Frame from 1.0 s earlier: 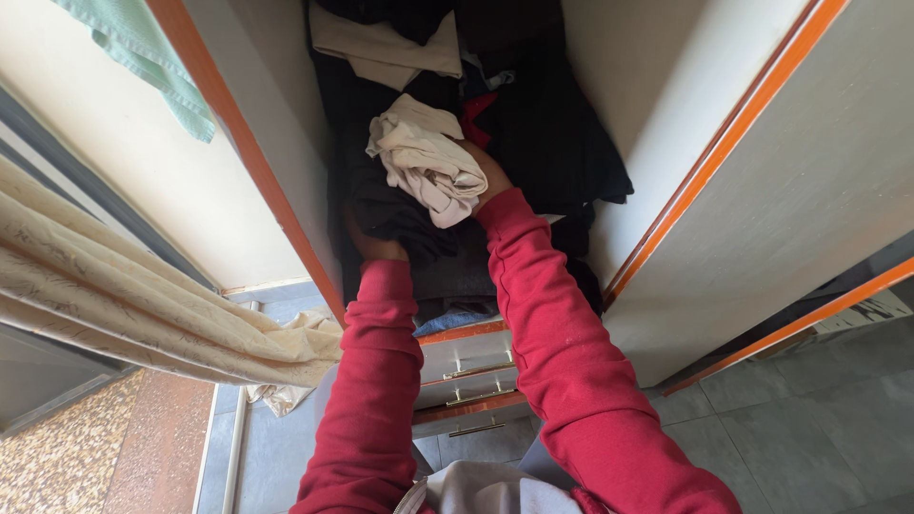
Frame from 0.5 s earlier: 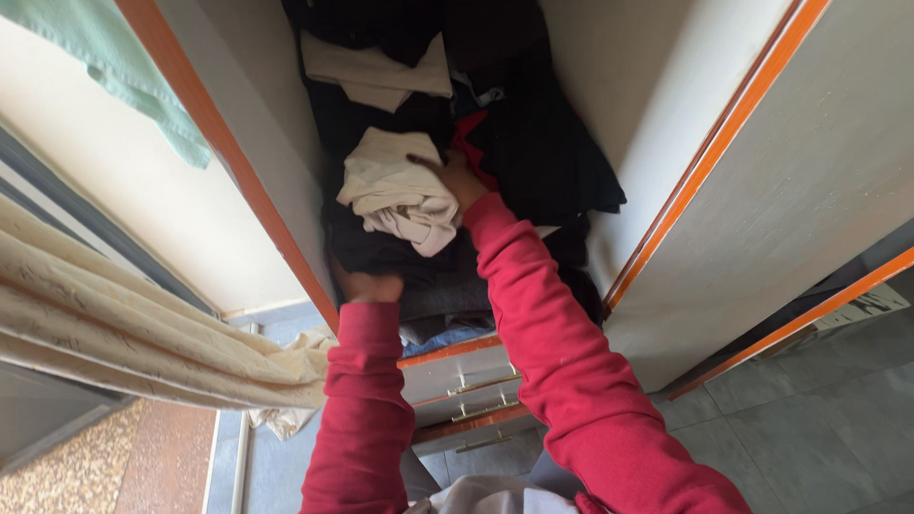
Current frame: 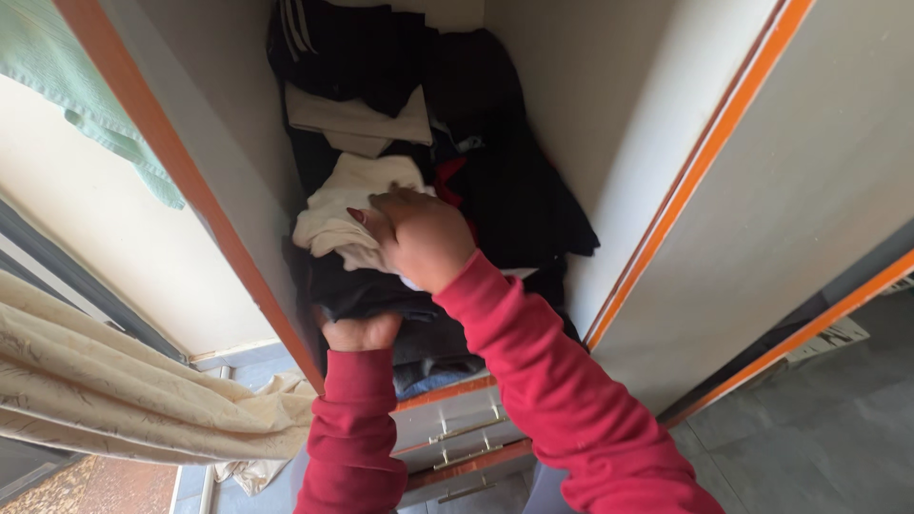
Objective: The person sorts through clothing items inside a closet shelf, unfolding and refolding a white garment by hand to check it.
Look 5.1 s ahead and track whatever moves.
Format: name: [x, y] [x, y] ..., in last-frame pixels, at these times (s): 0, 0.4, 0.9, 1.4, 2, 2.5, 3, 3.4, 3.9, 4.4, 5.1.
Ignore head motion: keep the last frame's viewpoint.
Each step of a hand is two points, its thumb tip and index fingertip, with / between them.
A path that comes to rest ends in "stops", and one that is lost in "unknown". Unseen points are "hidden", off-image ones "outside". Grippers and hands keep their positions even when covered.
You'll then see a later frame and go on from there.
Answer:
bundle of white and black clothes: [364, 231] [404, 42] outside [446, 0] [444, 3] [439, 10] [448, 17] [449, 24] [456, 20] stops
black folded garment: [521, 200] [521, 200] [521, 200] [521, 200] [521, 200] [521, 200] [521, 200] [521, 200] [521, 200] [521, 200] [503, 182]
left hand: [318, 258]/[344, 218] [368, 87]/[377, 54] [414, 12]/outside [417, 22]/[430, 8] outside [413, 7]/[405, 12] [442, 0]/outside [447, 14]/[446, 6] [427, 10]/outside [442, 212]/[439, 212] [495, 222]/[468, 238]
right hand: [361, 218]/[374, 204] [390, 62]/[400, 12] outside [434, 8]/outside [434, 19]/[439, 3] [445, 19]/outside [443, 33]/outside [441, 40]/[452, 6] [488, 60]/[485, 20] [529, 220]/[546, 188] [561, 237]/[559, 230]

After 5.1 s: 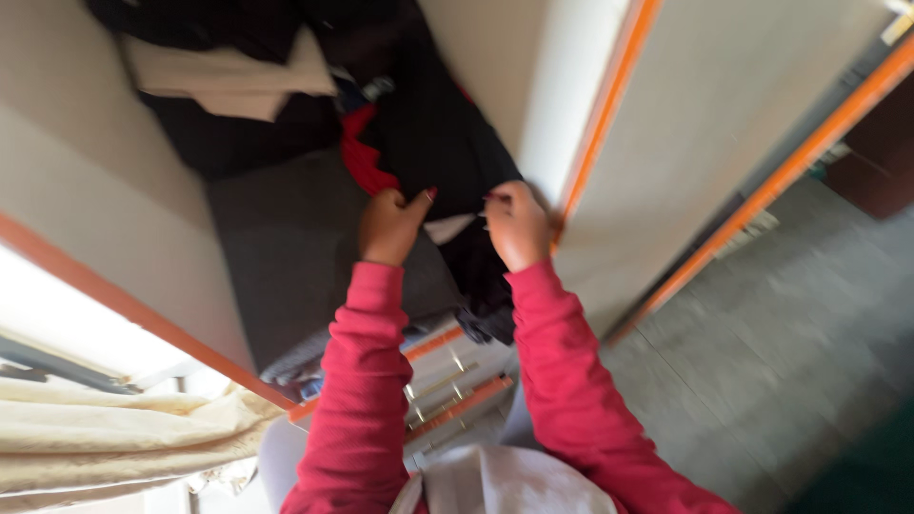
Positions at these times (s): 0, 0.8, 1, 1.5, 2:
black folded garment: [436, 150] [451, 145] [445, 144] [438, 147] [450, 131]
left hand: [431, 193]/[408, 212] [433, 186]/[425, 196] [413, 191]/[415, 199] [394, 219]/[408, 226] [414, 163]/[449, 177]
right hand: [498, 200]/[495, 193] [513, 195]/[504, 196] [508, 175]/[497, 188] [496, 152]/[491, 147] [501, 132]/[498, 128]

